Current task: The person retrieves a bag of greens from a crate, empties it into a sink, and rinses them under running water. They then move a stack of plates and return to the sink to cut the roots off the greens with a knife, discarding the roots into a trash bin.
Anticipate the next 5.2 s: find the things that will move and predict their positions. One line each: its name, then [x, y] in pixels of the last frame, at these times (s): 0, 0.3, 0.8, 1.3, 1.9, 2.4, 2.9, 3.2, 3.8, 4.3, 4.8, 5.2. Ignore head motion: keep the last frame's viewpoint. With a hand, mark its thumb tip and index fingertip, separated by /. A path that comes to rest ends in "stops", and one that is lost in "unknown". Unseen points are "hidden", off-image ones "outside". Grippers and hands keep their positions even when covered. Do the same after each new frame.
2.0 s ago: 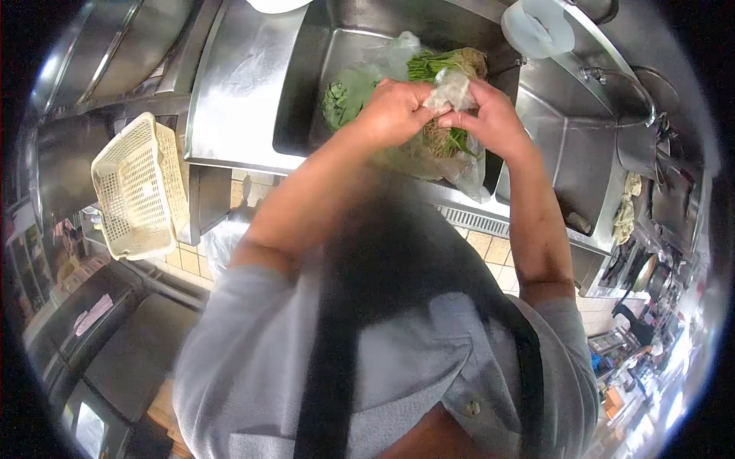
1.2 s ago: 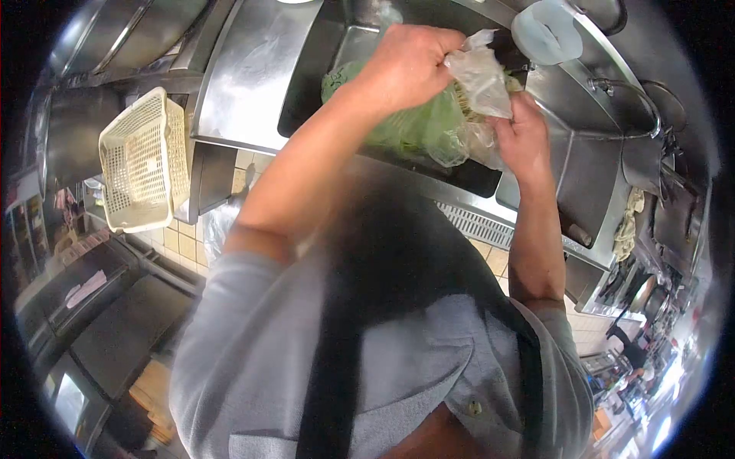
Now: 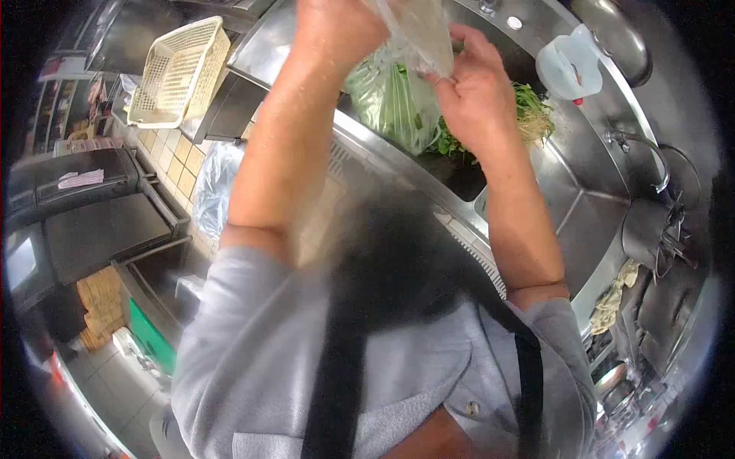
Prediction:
clear plastic bag: [402, 69] [335, 52] [295, 33] [230, 50] [275, 68] [175, 173] [226, 184] stops
bunch of leafy greens: hidden [406, 99] [406, 99] [406, 99] [406, 99] [406, 99] [406, 99] [406, 99] [406, 99] [412, 97] [397, 74] [411, 9]
right hand: [425, 74]/[430, 41] [437, 119]/[436, 71] [503, 100]/[510, 73] [466, 93]/[473, 62] [390, 120]/[396, 85] [370, 126]/[381, 97] [410, 151]/[429, 127] [416, 162]/[430, 148] [427, 117]/[433, 88] [434, 91]/[443, 81] [427, 75]/[434, 74] [419, 67]/[437, 43]

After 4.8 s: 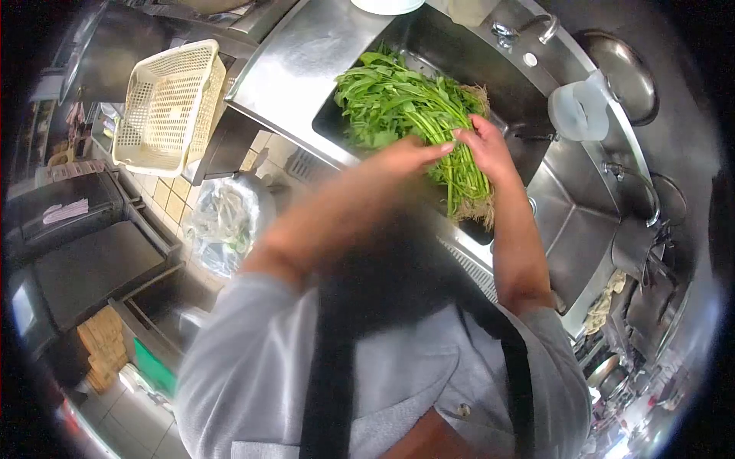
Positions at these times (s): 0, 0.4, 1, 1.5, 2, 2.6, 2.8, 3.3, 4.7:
bunch of leafy greens: [425, 124] [456, 66] [530, 136] [505, 134] [433, 105] [412, 83] stops
stack of white plates: [387, 5] [387, 5] [387, 5] [387, 5] [387, 5] [387, 5] [387, 5] [387, 5] outside
left hand: [447, 141]/[430, 141] [490, 112]/[474, 101] [476, 90]/[465, 81] [428, 66]/[419, 64] [409, 46]/[403, 21] [506, 32]/[496, 26] [504, 26]/[497, 31] [500, 54]/[514, 67] outside
right hand: [456, 128]/[459, 123] [458, 130]/[474, 101] [514, 185]/[522, 176] [491, 185]/[505, 173] [445, 163]/[462, 141] [495, 153]/[499, 148] [495, 129]/[496, 125] [500, 61]/[494, 65] outside/[424, 7]

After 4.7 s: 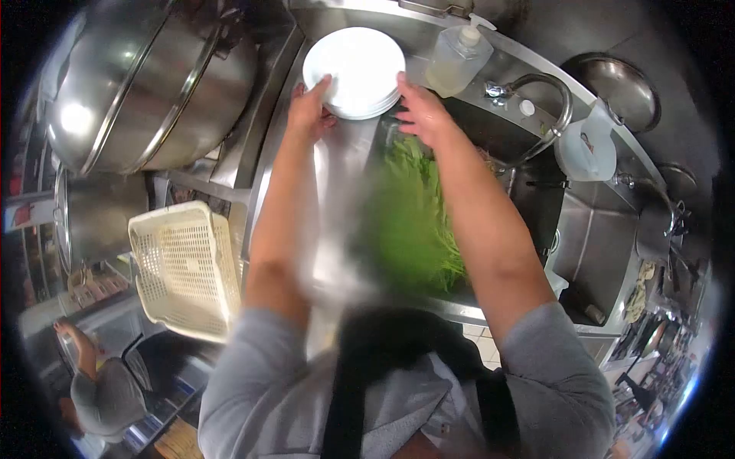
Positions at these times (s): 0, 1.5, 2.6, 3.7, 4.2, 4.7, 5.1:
stack of white plates: [354, 72] [487, 292] [560, 433] [583, 444] [581, 446] [583, 452] [575, 458]
left hand: [328, 76]/[314, 85] [455, 299]/[446, 262] [567, 425]/[563, 421] [590, 439]/[587, 436] [586, 436]/[584, 433] [588, 448]/[584, 447] [580, 454]/[576, 452]
right hand: [397, 74]/[404, 88] [506, 338]/[525, 300] [554, 443]/[551, 440] [578, 450]/[575, 447] [579, 455]/[578, 452] [580, 456]/[578, 454] outside

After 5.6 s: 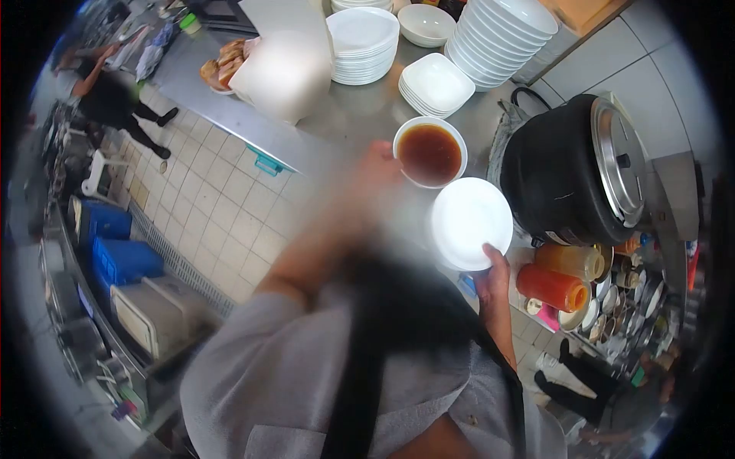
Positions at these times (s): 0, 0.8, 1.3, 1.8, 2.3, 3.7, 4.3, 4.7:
stack of white plates: [471, 224] [428, 161] [388, 126] [377, 118] [377, 118] hidden hidden hidden
white bowl of brown sauce: [430, 153] [342, 171] [331, 185] [392, 197] [472, 180] hidden hidden hidden
left hand: [400, 157]/[387, 148] [306, 178]/[308, 161] [293, 198]/[294, 181] [349, 209]/[348, 191] [432, 186]/[426, 173] [470, 312]/[469, 307] [538, 403]/[539, 399] [522, 380]/[519, 376]
right hand: [487, 244]/[484, 230] [445, 180]/[449, 182] [410, 138]/[416, 141] [482, 194]/[479, 189] [475, 358]/[472, 357] [417, 416]/[413, 416] [437, 440]/[434, 438] outside

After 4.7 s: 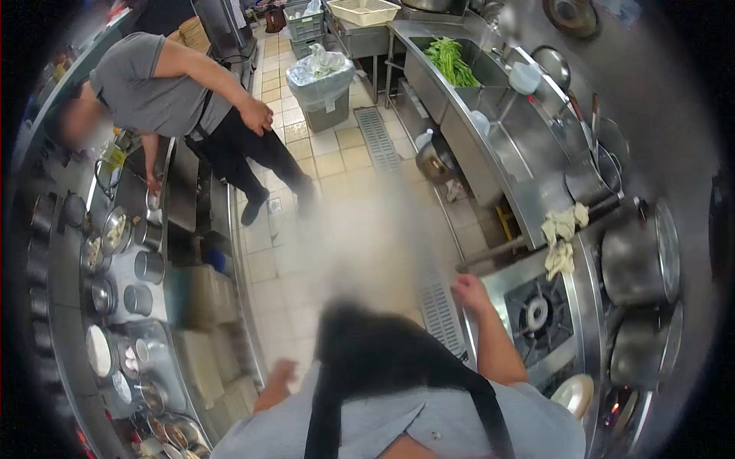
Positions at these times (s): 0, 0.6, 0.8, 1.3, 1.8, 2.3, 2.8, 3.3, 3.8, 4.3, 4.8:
left hand: [298, 362]/[299, 363] [300, 186]/[297, 183] [310, 163]/[307, 162] [314, 140]/[310, 141] [297, 65]/[292, 67] [256, 68]/[253, 74] [185, 75]/[181, 75] [171, 89]/[170, 91] [174, 72]/[174, 67] [183, 84]/[184, 77] [179, 87]/[181, 80]
right hand: [454, 281]/[455, 277] [426, 212]/[430, 213] [430, 176]/[432, 178] [396, 89]/[397, 90] [403, 117]/[404, 119] [339, 46]/[339, 47] [298, 58]/[300, 59] [298, 56]/[304, 57] [317, 59]/[323, 61] [316, 74]/[324, 76] [324, 83]/[331, 87]

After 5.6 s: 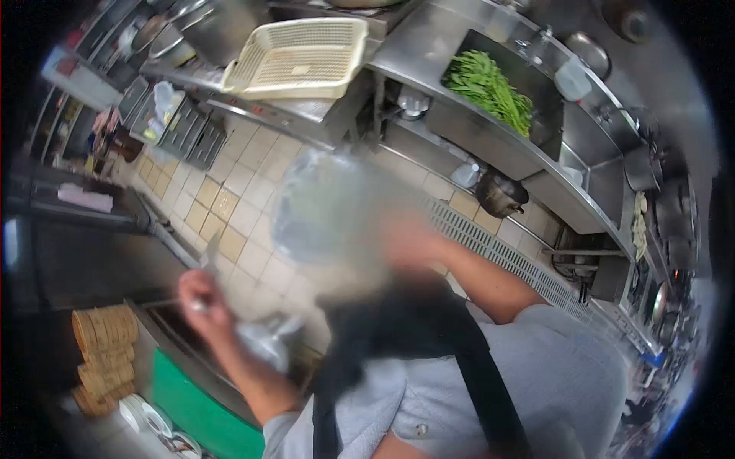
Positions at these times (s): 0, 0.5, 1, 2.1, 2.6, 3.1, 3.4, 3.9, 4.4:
bunch of leafy greens: [490, 92] [490, 92] [494, 97] [512, 39] [423, 54] [420, 63] stops
long black-handled knife: [208, 270] [546, 147] [591, 173] [598, 167] [559, 91] [519, 83] [521, 75] stops
left hand: [214, 284]/[204, 285] [524, 186]/[537, 178] [511, 121]/[523, 111] [528, 45]/[515, 28] [416, 29]/[413, 34] [417, 46]/[392, 49] [409, 52]/[405, 36] [421, 47]/[412, 45] [422, 61]/[404, 54]
right hand: [384, 248]/[384, 237] [528, 158]/[512, 152] [576, 169]/[575, 168] [590, 174]/[587, 171] [556, 116]/[553, 113] [526, 102]/[523, 99] [529, 93]/[526, 92] stops

